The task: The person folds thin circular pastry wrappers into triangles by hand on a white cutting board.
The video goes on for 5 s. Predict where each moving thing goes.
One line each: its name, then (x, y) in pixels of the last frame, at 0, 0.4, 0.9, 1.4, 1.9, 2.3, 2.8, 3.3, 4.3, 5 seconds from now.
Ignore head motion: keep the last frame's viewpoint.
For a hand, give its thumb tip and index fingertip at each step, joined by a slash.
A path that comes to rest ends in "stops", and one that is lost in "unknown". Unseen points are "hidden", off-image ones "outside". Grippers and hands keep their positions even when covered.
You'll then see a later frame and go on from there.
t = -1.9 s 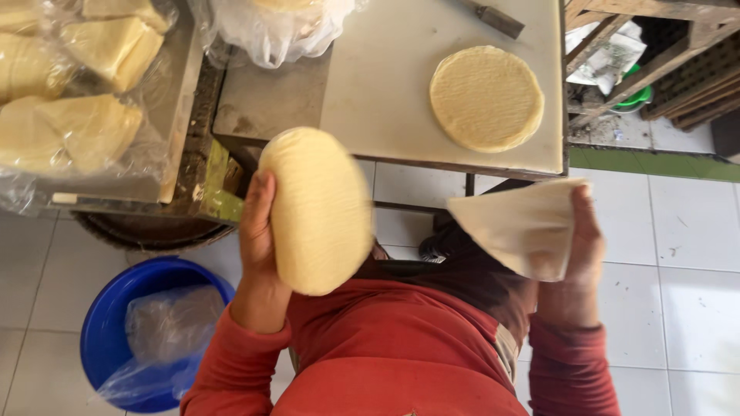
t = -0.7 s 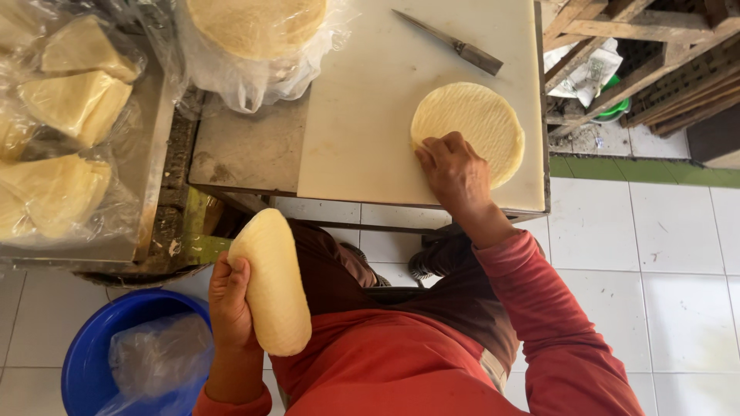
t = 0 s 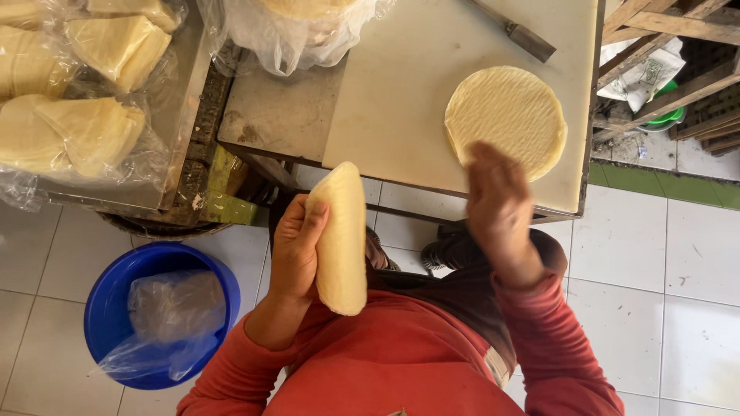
handful of round pastry wrappers: (340, 238) (330, 245) (329, 246) (337, 246) (346, 246) (350, 266) (353, 273) (353, 278) (365, 278) (361, 278)
left hand: (316, 208)/(326, 213) (316, 210)/(324, 218) (313, 213)/(321, 220) (323, 212)/(331, 215) (347, 255)/(352, 241) (352, 279)/(360, 274) (356, 293)/(364, 287) (351, 284)/(363, 277) (378, 298)/(380, 291) (380, 294)/(369, 285)
right hand: (470, 167)/(473, 155) (543, 126)/(555, 125) (552, 131)/(561, 124) (490, 156)/(496, 150) (376, 261)/(365, 232) (383, 281)/(366, 251) (381, 289)/(367, 259) (369, 305)/(370, 282) (387, 287)/(386, 274) (382, 291)/(384, 283)

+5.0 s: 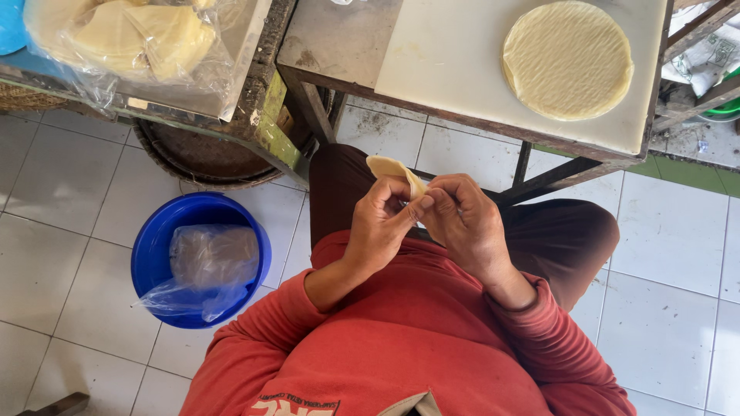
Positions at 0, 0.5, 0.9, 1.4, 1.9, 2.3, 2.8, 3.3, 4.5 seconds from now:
handful of round pastry wrappers: (410, 187) (412, 191) (414, 194) (420, 192) (423, 183) (403, 180) (414, 175) (393, 180) (319, 178)
thin round pastry wrapper: hidden hidden hidden hidden hidden (425, 203) (434, 181) (501, 193) (555, 62)
left hand: (427, 203)/(416, 198) (419, 202)/(410, 199) (421, 204)/(413, 198) (423, 201)/(418, 179) (417, 200)/(415, 169) (402, 179)/(413, 189) (413, 181)/(428, 181) (358, 130)/(389, 126) (293, 157)/(308, 153)
right hand: (431, 195)/(432, 192) (429, 205)/(430, 197) (430, 207)/(437, 197) (433, 204)/(436, 194) (433, 187)/(431, 180) (426, 188)/(422, 185) (432, 177)/(433, 176) (569, 162)/(551, 157) (513, 59)/(517, 60)

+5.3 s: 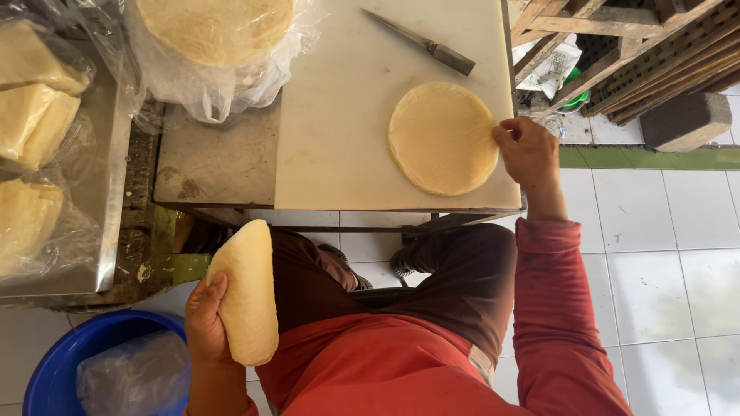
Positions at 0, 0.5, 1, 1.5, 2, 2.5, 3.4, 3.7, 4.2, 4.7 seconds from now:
handful of round pastry wrappers: (247, 292) (260, 288) (266, 290) (321, 276) (320, 290) (333, 301) (354, 316) (358, 313) (354, 311) (358, 303)
thin round pastry wrapper: (444, 139) (449, 136) (443, 136) (452, 158) stops
left hand: (218, 275)/(235, 264) (234, 271)/(249, 261) (241, 271)/(256, 261) (303, 254)/(319, 242) (328, 305)/(334, 290) (355, 322)/(353, 302) (353, 327)/(354, 311) (356, 333)/(349, 316) (337, 314)/(339, 308) (356, 328)/(349, 317)
right hand: (498, 130)/(507, 125) (492, 112)/(495, 114) (490, 122)/(504, 112) (358, 282)/(350, 244) (359, 308)/(340, 278) (367, 337)/(350, 306) (375, 316)/(368, 313) (372, 324)/(359, 320) (380, 306)/(370, 302) (366, 310)/(359, 297)

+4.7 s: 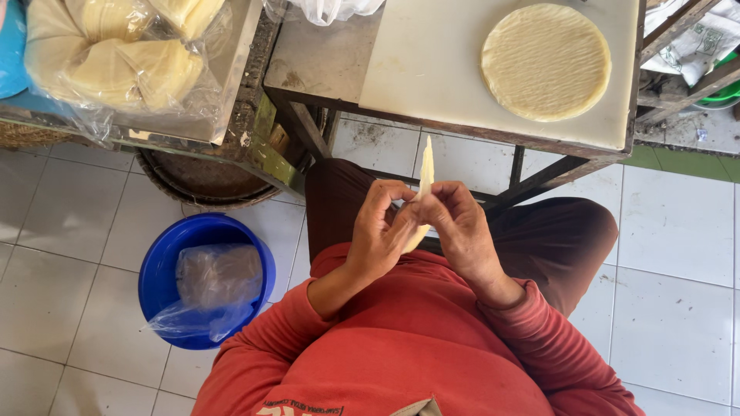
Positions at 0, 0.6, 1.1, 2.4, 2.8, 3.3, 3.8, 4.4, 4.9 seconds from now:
handful of round pastry wrappers: (424, 192) (417, 176) (418, 195) (351, 140) (306, 187) (309, 183) stops
thin round pastry wrapper: hidden (411, 220) (437, 203) (669, 131) (552, 87) (542, 85) (527, 101) (545, 60) (530, 55)
left hand: (418, 209)/(414, 199) (409, 192)/(415, 189) (412, 186)/(417, 189) (326, 100)/(355, 94) (280, 173)/(289, 158) (278, 165)/(290, 156) (282, 164)/(293, 153) stops
right hand: (430, 200)/(425, 195) (422, 203)/(425, 197) (447, 182)/(441, 185) (703, 100)/(696, 120) (508, 99)/(516, 103) (485, 89)/(498, 98) (581, 74)/(587, 80) (566, 15)/(578, 15) (580, 10)/(586, 15)

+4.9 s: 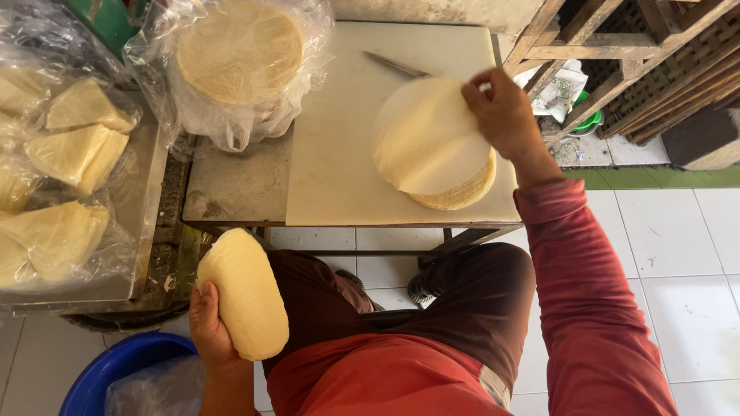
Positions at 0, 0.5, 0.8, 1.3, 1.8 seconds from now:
thin round pastry wrapper: (431, 136) (437, 157) stops
right hand: (465, 88)/(472, 88) (468, 123)/(479, 117) (469, 141)/(490, 99) (476, 150)/(494, 106) (391, 161)/(404, 158)

